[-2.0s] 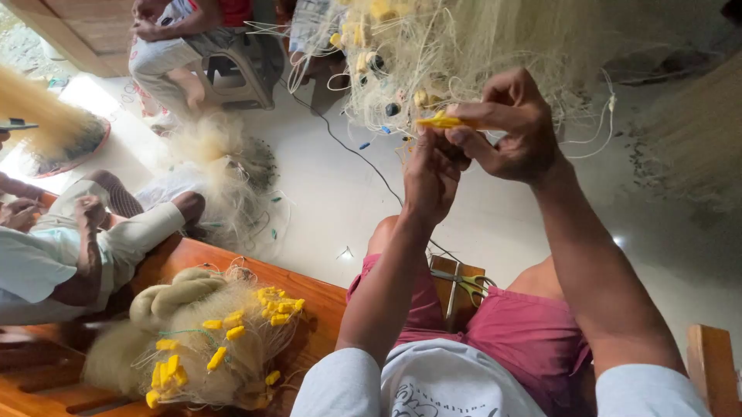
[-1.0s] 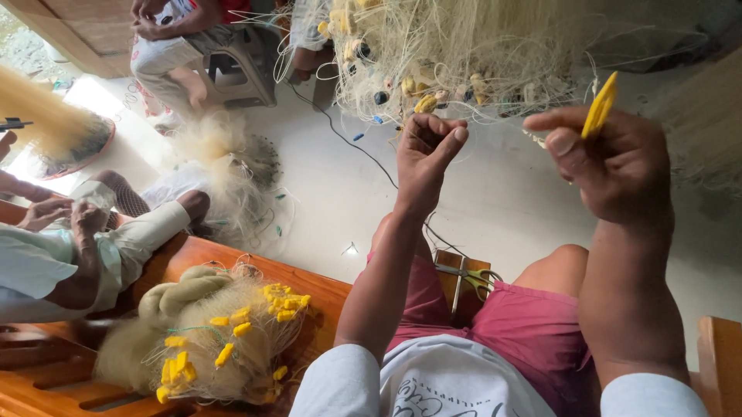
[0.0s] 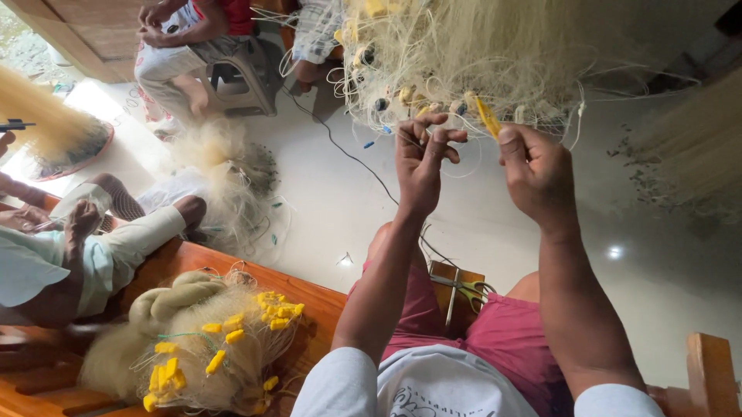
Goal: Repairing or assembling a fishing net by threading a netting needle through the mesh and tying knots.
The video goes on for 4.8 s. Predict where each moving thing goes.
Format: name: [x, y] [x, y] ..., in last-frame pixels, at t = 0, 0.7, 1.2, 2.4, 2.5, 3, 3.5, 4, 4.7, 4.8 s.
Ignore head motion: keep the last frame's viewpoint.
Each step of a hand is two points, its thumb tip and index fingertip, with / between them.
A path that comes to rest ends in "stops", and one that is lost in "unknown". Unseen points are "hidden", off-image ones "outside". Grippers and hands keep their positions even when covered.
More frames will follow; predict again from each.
yellow netting needle: [490, 120] [504, 61] [668, 306] [470, 114] [471, 117] [483, 85] [521, 146] [467, 209] [476, 230] [491, 232]
pale fishing net with floats and sinkers: [464, 56] [477, 61] [473, 62] [465, 49] [466, 50] [467, 49] [453, 62] [456, 74] [467, 76] [468, 75]
left hand: [439, 130]/[425, 138] [481, 144]/[468, 153] [470, 146]/[438, 147] [438, 114]/[428, 125] [438, 114]/[428, 124] [449, 113]/[441, 131] [429, 121]/[421, 135] [429, 132]/[420, 143] [438, 134]/[423, 142] [445, 136]/[424, 141]
right hand: [506, 128]/[495, 151] [501, 80]/[504, 72] outside [482, 119]/[475, 112] [482, 121]/[475, 113] [490, 104]/[489, 89] [511, 155]/[512, 157] [462, 209]/[454, 205] [465, 224]/[450, 223] [474, 223]/[459, 223]

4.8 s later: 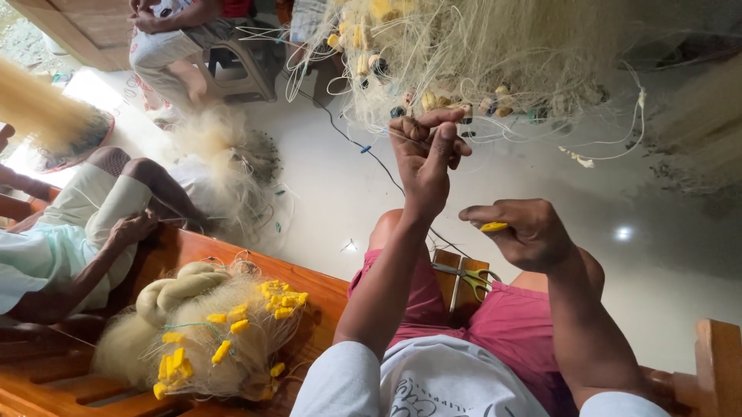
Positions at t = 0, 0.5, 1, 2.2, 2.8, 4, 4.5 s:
yellow netting needle: [494, 227] [520, 215] [526, 53] [545, 210] [555, 142] [517, 98] [480, 155]
pale fishing net with floats and sinkers: [470, 58] [471, 40] [466, 31] [485, 50] [479, 51] [465, 36] [476, 37]
left hand: [446, 125]/[423, 131] [483, 115]/[437, 126] [461, 57]/[429, 86] [490, 105]/[454, 113] [440, 127]/[434, 131] [454, 118]/[439, 123] [466, 128]/[450, 130]
right hand: [476, 218]/[460, 218] [524, 243]/[509, 200] [532, 44]/[531, 44] [530, 210]/[518, 208] [568, 167]/[553, 128] [524, 88]/[535, 81] [485, 153]/[471, 137]

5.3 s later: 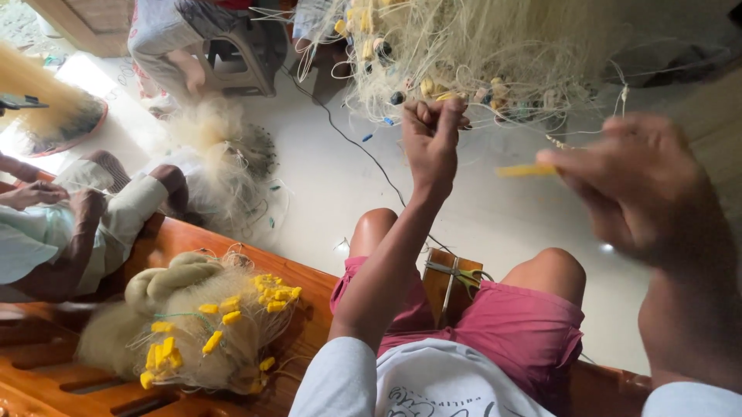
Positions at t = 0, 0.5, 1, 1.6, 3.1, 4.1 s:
yellow netting needle: [533, 170] [491, 83] [587, 62] [551, 48] [486, 126] [469, 105]
pale fishing net with floats and sinkers: [470, 52] [464, 43] [463, 56] [457, 56] [478, 58] [484, 48]
left hand: [454, 102]/[431, 119] [438, 93]/[422, 112] [438, 120]/[421, 124] [440, 129]/[424, 128] [439, 130]/[424, 136] [433, 110]/[459, 122]
right hand: [562, 174]/[547, 160] [497, 86]/[485, 79] [613, 31]/[620, 10] [515, 33]/[499, 59] [505, 124]/[490, 113] [472, 108]/[470, 99]

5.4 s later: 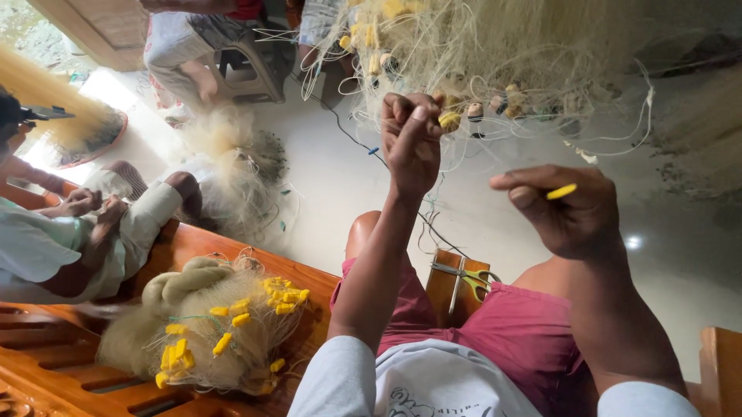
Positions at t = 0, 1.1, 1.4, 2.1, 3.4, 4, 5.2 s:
yellow netting needle: [561, 192] [492, 98] [488, 68] [649, 272] [475, 114] [630, 198] [565, 255]
pale fishing net with floats and sinkers: [481, 56] [473, 40] [478, 41] [479, 58] [459, 45] [459, 51] [482, 68]
left hand: [423, 113]/[405, 120] [452, 116]/[427, 121] [476, 121]/[474, 102] [467, 109]/[442, 129] [431, 104]/[440, 115] [447, 115]/[442, 125] [462, 128]/[435, 143]
right hand: [515, 190]/[501, 183] [508, 99]/[505, 104] [495, 87]/[491, 71] [689, 286]/[694, 265] [493, 118]/[484, 112] [626, 215]/[627, 184] [570, 263]/[555, 245]

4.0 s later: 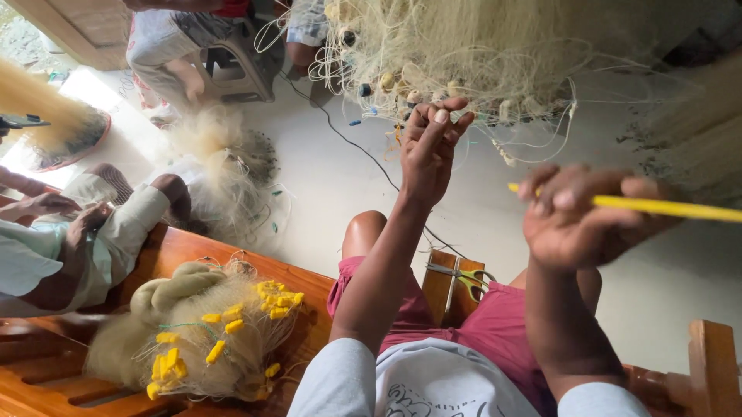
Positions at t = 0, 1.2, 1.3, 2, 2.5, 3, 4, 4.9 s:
yellow netting needle: [632, 204] [564, 258] [578, 262] [513, 74] [472, 71] [642, 41] [632, 212] [512, 129]
pale fishing net with floats and sinkers: [454, 52] [478, 69] [480, 66] [457, 45] [455, 32] [469, 35] [472, 62] [456, 50]
left hand: [442, 117]/[437, 127] [458, 130]/[431, 146] [460, 130]/[432, 146] [435, 92]/[428, 113] [447, 72]/[447, 78] [463, 72]/[456, 94] [446, 111]/[427, 134] [437, 97]/[429, 116]
right hand: [628, 221]/[628, 190] [569, 267]/[554, 249] [565, 270]/[552, 263] [518, 76]/[506, 67] [491, 68]/[484, 49] [664, 44]/[637, 33] [626, 223]/[597, 210] [543, 123]/[529, 117]

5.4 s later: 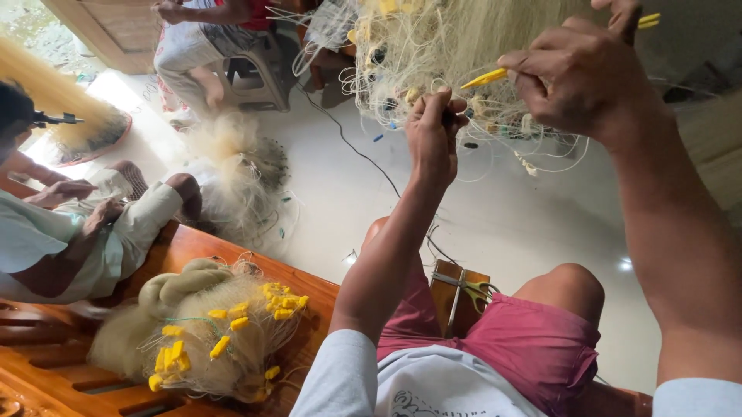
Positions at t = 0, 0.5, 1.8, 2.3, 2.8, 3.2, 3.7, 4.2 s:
yellow netting needle: [504, 73] [502, 96] [574, 213] [474, 136] [454, 163] [444, 157] [442, 145] [466, 154]
green-handled scissors: [467, 285] [467, 285] [467, 285] [467, 285] [467, 285] [464, 287] [473, 283] [541, 193]
pale fishing net with floats and sinkers: [470, 52] [465, 49] [496, 67] [501, 64] [487, 52] [471, 58] [464, 48] [489, 54]
left hand: [446, 90]/[448, 103] [495, 101]/[479, 122] [496, 126]/[479, 136] [481, 128]/[499, 119] [424, 120]/[439, 127] [414, 110]/[428, 123] [415, 101]/[428, 111] [444, 105]/[459, 110]
right hand: [517, 67]/[503, 67] [498, 99]/[498, 80] [579, 221]/[559, 200] [491, 165]/[505, 132] [484, 294]/[481, 285] [477, 307]/[474, 297] [483, 299]/[478, 283] [534, 213]/[554, 180]

